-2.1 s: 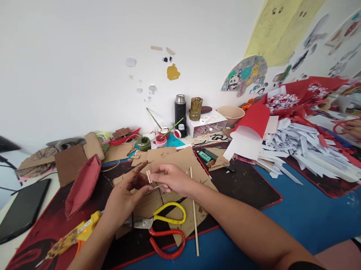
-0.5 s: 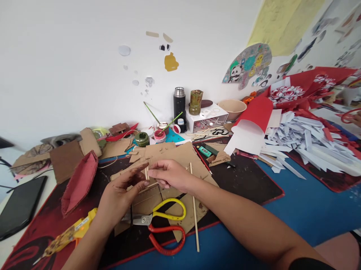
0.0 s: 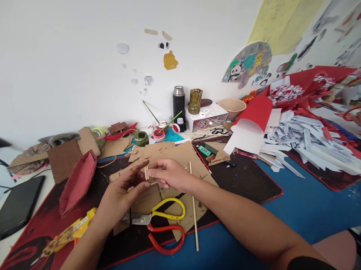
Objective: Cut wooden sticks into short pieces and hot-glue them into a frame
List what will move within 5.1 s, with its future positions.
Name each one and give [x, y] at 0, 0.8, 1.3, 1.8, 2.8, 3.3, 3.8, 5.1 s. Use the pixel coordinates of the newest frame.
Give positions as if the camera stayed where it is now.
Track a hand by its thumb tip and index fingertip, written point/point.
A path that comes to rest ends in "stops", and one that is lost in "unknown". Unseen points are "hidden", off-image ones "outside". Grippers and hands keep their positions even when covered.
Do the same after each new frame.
yellow hot glue gun: [71, 231] [71, 231] [71, 231] [71, 231] [71, 231] [71, 231] [71, 231] [81, 230]
short wooden stick piece: [146, 173] [144, 171] [144, 172] [144, 172] [145, 171] [141, 170] [84, 156] [53, 178]
short wooden stick piece: [147, 173] [146, 170] [146, 171] [147, 172] [147, 171] [145, 170] [90, 155] [63, 176]
left hand: [150, 180]/[148, 162] [148, 177]/[148, 162] [148, 177]/[149, 162] [149, 178]/[149, 161] [151, 178]/[145, 170] [148, 177]/[141, 169] [96, 161]/[85, 157] [57, 189]/[61, 174]
right hand: [142, 173]/[150, 173] [142, 171]/[149, 174] [141, 171]/[148, 170] [140, 172]/[149, 170] [142, 170]/[149, 169] [142, 171]/[149, 171] [128, 195]/[136, 194] [92, 212]/[111, 207]

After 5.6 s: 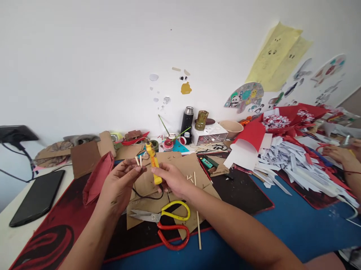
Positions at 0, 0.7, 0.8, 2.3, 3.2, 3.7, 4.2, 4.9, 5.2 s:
yellow hot glue gun: [153, 159] [169, 160] [169, 160] [170, 161] [172, 159] [169, 163] [170, 163] stops
short wooden stick piece: [137, 161] [151, 167] [150, 166] hidden [151, 168] [148, 166] [149, 167] [157, 175] [150, 168]
short wooden stick piece: [141, 160] [154, 167] [153, 167] hidden hidden hidden hidden hidden hidden
left hand: [142, 166]/[136, 162] [157, 172]/[150, 167] [156, 172]/[148, 167] [151, 179]/[151, 181] [155, 171]/[152, 173] [151, 170]/[149, 171] [153, 172]/[149, 172] [159, 179]/[157, 178] [154, 171]/[151, 171]
right hand: [148, 168]/[154, 172] [164, 164]/[160, 174] [164, 165]/[160, 173] [166, 159]/[160, 174] [170, 160]/[163, 176] [166, 162]/[157, 175] [164, 162]/[154, 177] [167, 158]/[156, 177] [166, 160]/[157, 173]

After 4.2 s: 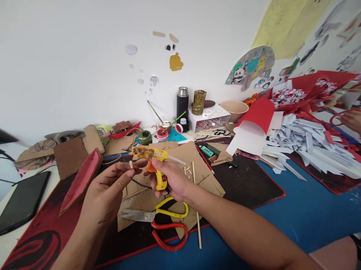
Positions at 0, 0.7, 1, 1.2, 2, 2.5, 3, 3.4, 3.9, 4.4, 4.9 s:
yellow hot glue gun: [153, 159] [158, 160] [158, 158] [160, 156] [153, 161] stops
short wooden stick piece: [131, 165] [143, 173] [134, 165] [124, 160] stops
left hand: [135, 171]/[134, 170] [146, 178]/[145, 176] [139, 169]/[137, 168] [129, 164]/[127, 163] stops
right hand: [151, 156]/[143, 174] [156, 150]/[146, 174] [155, 153]/[147, 169] [157, 153]/[148, 166] [146, 164]/[151, 177] stops

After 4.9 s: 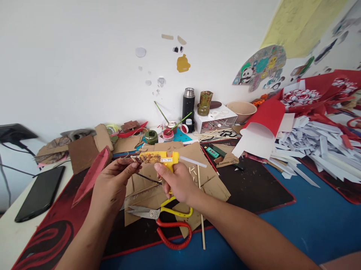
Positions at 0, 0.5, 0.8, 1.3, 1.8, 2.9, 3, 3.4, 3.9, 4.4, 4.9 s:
short wooden stick piece: [134, 159] [134, 159] [133, 159] [133, 159] [132, 159] [130, 158] [130, 158] [129, 159] [128, 158] [127, 158] [125, 158]
left hand: [139, 163]/[133, 162] [138, 163]/[133, 163] [139, 163]/[134, 162] [138, 163]/[132, 162] [137, 163]/[131, 162] [136, 163]/[130, 162] [136, 163]/[130, 162] [135, 162]/[130, 162] [134, 162]/[128, 162] [134, 162]/[127, 162] [132, 162]/[125, 162]

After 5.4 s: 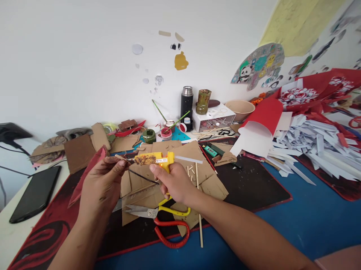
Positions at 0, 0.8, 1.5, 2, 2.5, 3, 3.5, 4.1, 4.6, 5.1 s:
yellow hot glue gun: [155, 160] [155, 160] [154, 160] [136, 184] [132, 195] [127, 207] stops
short wooden stick piece: [121, 157] [119, 157] [116, 156] [66, 154] [57, 158] [95, 154] [115, 156] [122, 158] [129, 158] [141, 163]
short wooden stick piece: hidden hidden hidden hidden [156, 175] [156, 175] [156, 175] [154, 168] [152, 162] [149, 165]
left hand: [127, 161]/[119, 161] [126, 160]/[117, 161] [121, 159]/[112, 160] [81, 157]/[61, 157] [68, 161]/[55, 159] [102, 157]/[93, 157] [118, 160]/[115, 158] [127, 163]/[122, 160] [134, 164]/[130, 162] [147, 168]/[141, 169]
right hand: [146, 164]/[157, 178] [147, 165]/[157, 178] [146, 165]/[153, 177] [125, 191]/[131, 197] unknown

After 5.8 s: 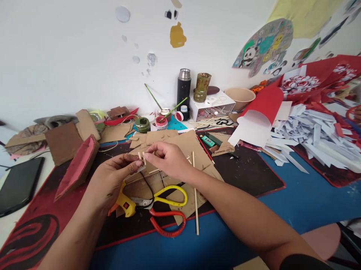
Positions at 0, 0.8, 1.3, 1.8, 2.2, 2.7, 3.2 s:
short wooden stick piece: [144, 158] [143, 156] [143, 157] [142, 158] [142, 156] [136, 156] [137, 158]
right hand: [142, 156]/[144, 157] [141, 157]/[143, 157] [141, 158]/[144, 159] [141, 158]/[145, 160] [140, 158]/[143, 159] [135, 169]/[134, 148] [136, 169]/[133, 151]

